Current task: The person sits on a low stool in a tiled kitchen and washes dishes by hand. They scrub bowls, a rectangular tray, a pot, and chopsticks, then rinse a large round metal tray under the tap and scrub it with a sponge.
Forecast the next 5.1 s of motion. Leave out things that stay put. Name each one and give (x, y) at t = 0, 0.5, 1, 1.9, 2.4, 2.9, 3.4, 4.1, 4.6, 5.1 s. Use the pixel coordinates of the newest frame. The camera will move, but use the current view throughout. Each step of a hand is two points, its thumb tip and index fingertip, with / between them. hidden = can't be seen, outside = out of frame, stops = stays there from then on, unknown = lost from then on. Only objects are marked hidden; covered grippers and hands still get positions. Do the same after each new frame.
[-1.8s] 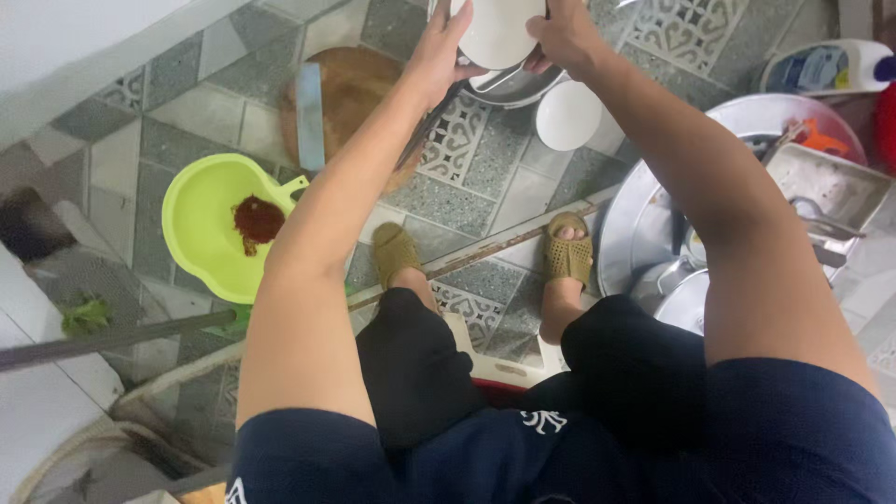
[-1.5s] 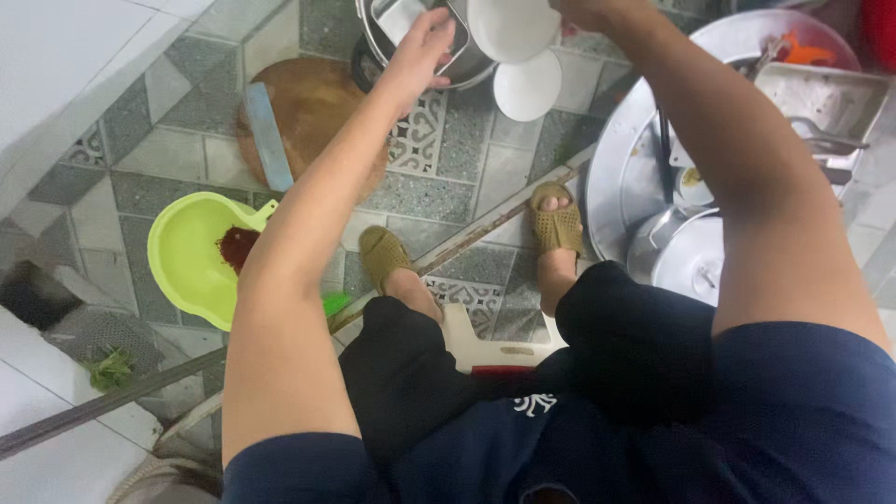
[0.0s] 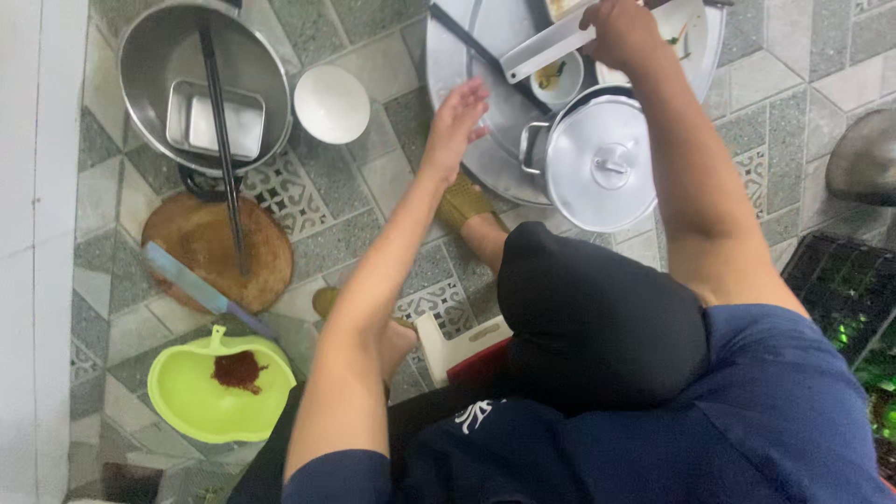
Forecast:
large steel knife with dark handle: (563, 42) hidden hidden (325, 33) (192, 80) (200, 108) (206, 113) (135, 51) (189, 101) (174, 122)
left hand: (479, 104)/(478, 79) (482, 96)/(482, 78) (460, 85)/(456, 65) unknown

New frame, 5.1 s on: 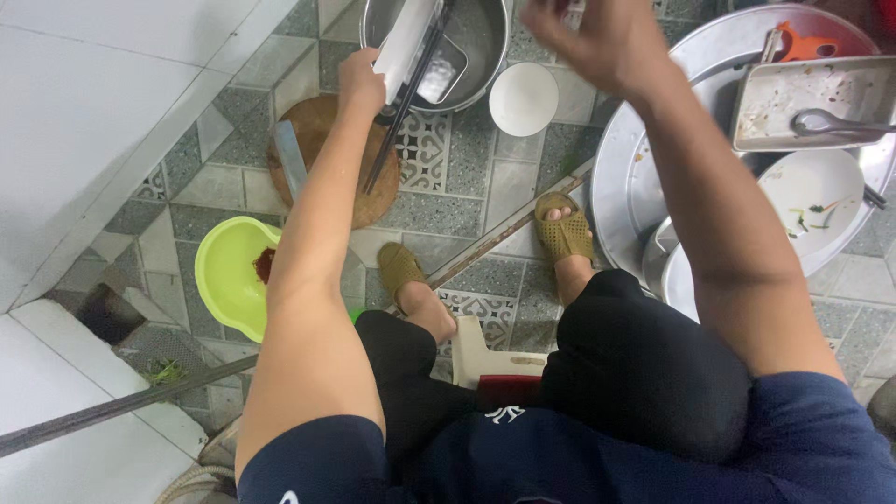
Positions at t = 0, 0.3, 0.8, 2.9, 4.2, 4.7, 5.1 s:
large steel knife with dark handle: (402, 49) (394, 47) (402, 57) (420, 67) hidden hidden hidden
rectangular metal tray: (815, 104) (815, 104) (815, 104) (775, 137) (473, 22) (438, 22) (431, 16)
metal spoon: (834, 123) (834, 123) (834, 123) (828, 149) (534, 27) (494, 11) outside
left hand: (381, 70)/(380, 44) (370, 64)/(374, 43) (370, 69)/(371, 47) (589, 151)/(597, 119) (430, 78)/(424, 46) (391, 75)/(388, 50) (388, 73)/(385, 46)
right hand: (535, 48)/(533, 26) (530, 132)/(520, 116) (554, 171)/(543, 156) (842, 147)/(869, 129) unknown

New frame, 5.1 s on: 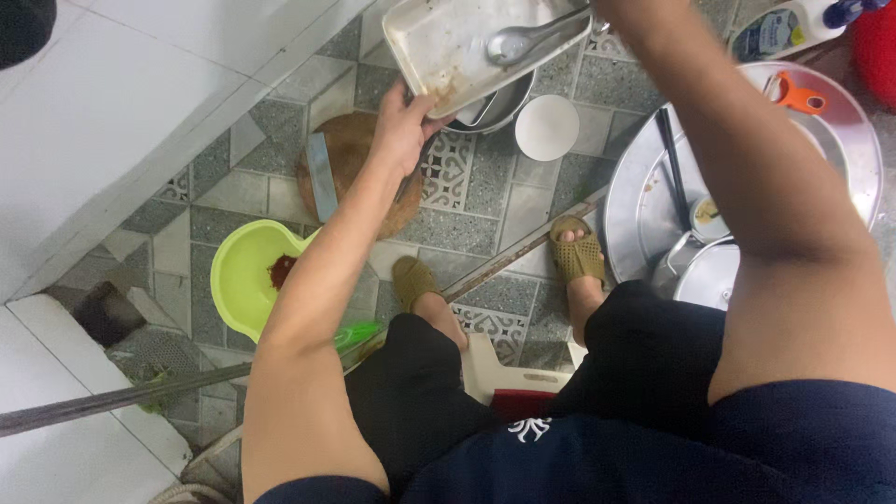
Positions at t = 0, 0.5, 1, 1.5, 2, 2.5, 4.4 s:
rectangular metal tray: (483, 46) (521, 18) (531, 21) (537, 14) (509, 30) (514, 33) (482, 49)
metal spoon: (529, 38) (561, 39) (564, 25) (563, 3) (563, 7) (562, 12) (505, 48)
left hand: (433, 95)/(430, 72) (455, 87)/(459, 70) (461, 90)/(464, 71) (461, 84)/(464, 61) (448, 82)/(449, 60) (449, 86)/(452, 62) (422, 113)/(423, 75)

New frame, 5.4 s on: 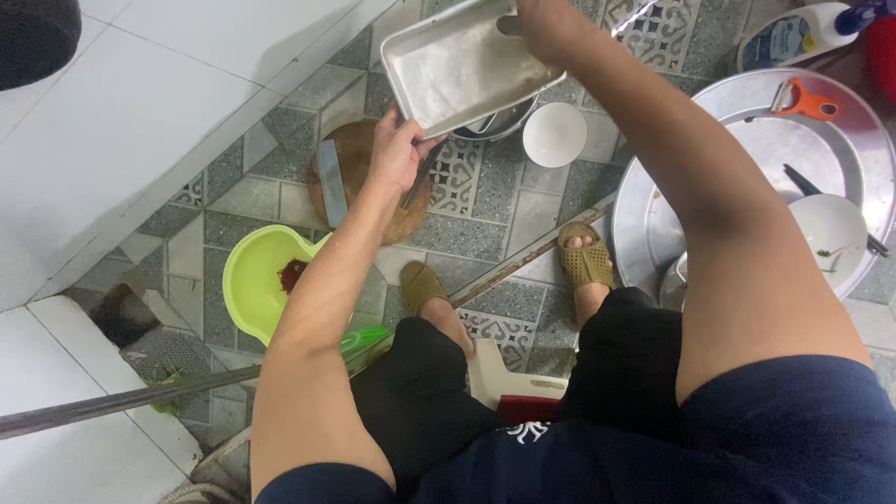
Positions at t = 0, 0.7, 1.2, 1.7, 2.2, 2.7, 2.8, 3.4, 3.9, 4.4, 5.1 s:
rectangular metal tray: (472, 64) (458, 68) (453, 66) (415, 89) (383, 106) (360, 96) (342, 99) (223, 162) (257, 130) (490, 53) (545, 89)
metal spoon: (515, 25) (485, 48) (472, 89) (568, 74) hidden hidden hidden hidden hidden hidden hidden
left hand: (421, 128)/(418, 92) (418, 137)/(417, 103) (415, 135)/(412, 103) (385, 159)/(378, 125) (367, 176)/(359, 151) (351, 160)/(351, 134) (338, 152)/(343, 131) (259, 174)/(273, 162) (284, 170)/(292, 161) (425, 107)/(416, 88) (460, 136)/(449, 113)
right hand: (501, 19)/outside (492, 21)/(494, 34) (464, 76)/(474, 61) (546, 25)/(542, 41) (527, 58)/(535, 49) (431, 54)/(413, 30) (414, 62)/(392, 31) (203, 148)/(221, 140) (299, 97)/(272, 59) (571, 70)/(558, 48) (549, 103)/(574, 92)

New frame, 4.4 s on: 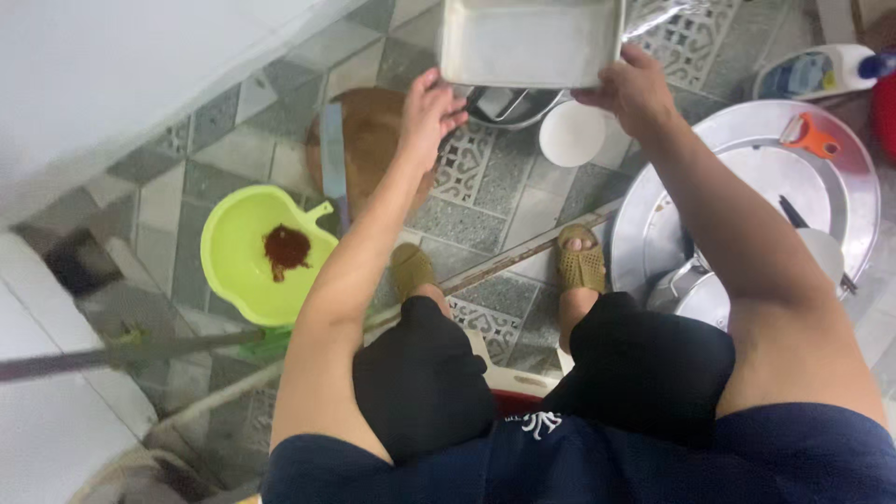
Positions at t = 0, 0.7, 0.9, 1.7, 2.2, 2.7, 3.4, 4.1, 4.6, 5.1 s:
rectangular metal tray: (532, 39) (582, 88) stops
white patterned plate: (820, 259) (820, 259) (820, 259) (820, 259) (756, 284) (752, 281) (682, 149) (518, 36) (517, 31) (547, 40)
left hand: (449, 85)/(440, 64) (479, 122)/(470, 96) (496, 118)/(489, 82) (706, 228)/(707, 201) (677, 251)/(678, 220) (665, 242)/(663, 212) (634, 149)/(639, 118) (477, 107)/(459, 62) (479, 106)/(455, 61) (493, 103)/(479, 61)
right hand: (604, 71)/(593, 46) (574, 102)/(598, 94) (582, 127)/(590, 109) (804, 313)/(805, 302) (781, 325)/(791, 333) (779, 326)/(782, 326) (774, 168)/(766, 160) unknown

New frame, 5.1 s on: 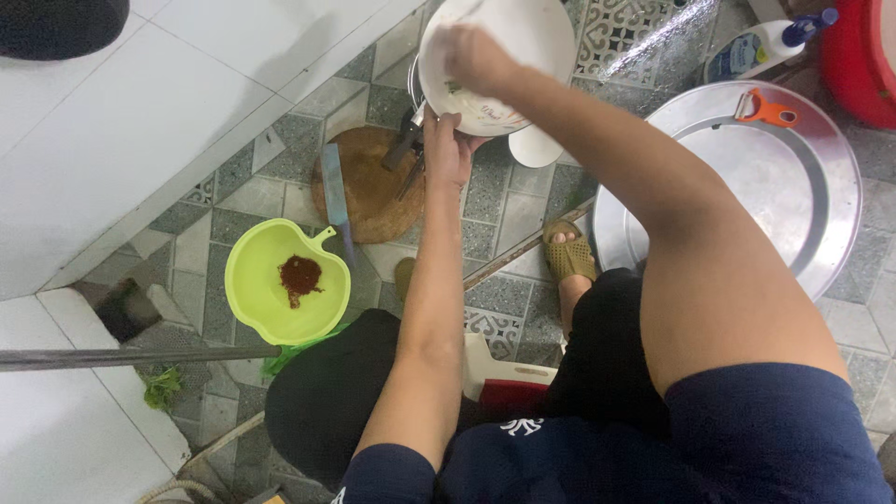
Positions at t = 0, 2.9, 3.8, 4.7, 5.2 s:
rectangular metal tray: (539, 95) (539, 95) (507, 83) (511, 76) (502, 76)
white patterned plate: (498, 59) (452, 92) (437, 116) (459, 90) (459, 90)
left hand: (456, 114)/(441, 83) (434, 128)/(416, 106) (412, 120)/(398, 114) (417, 108)/(398, 94) (453, 100)/(440, 77)
right hand: (434, 56)/(422, 38) (530, 84)/(521, 76) (533, 138)/(521, 121) (531, 161)/(514, 146) (526, 148)/(512, 129)

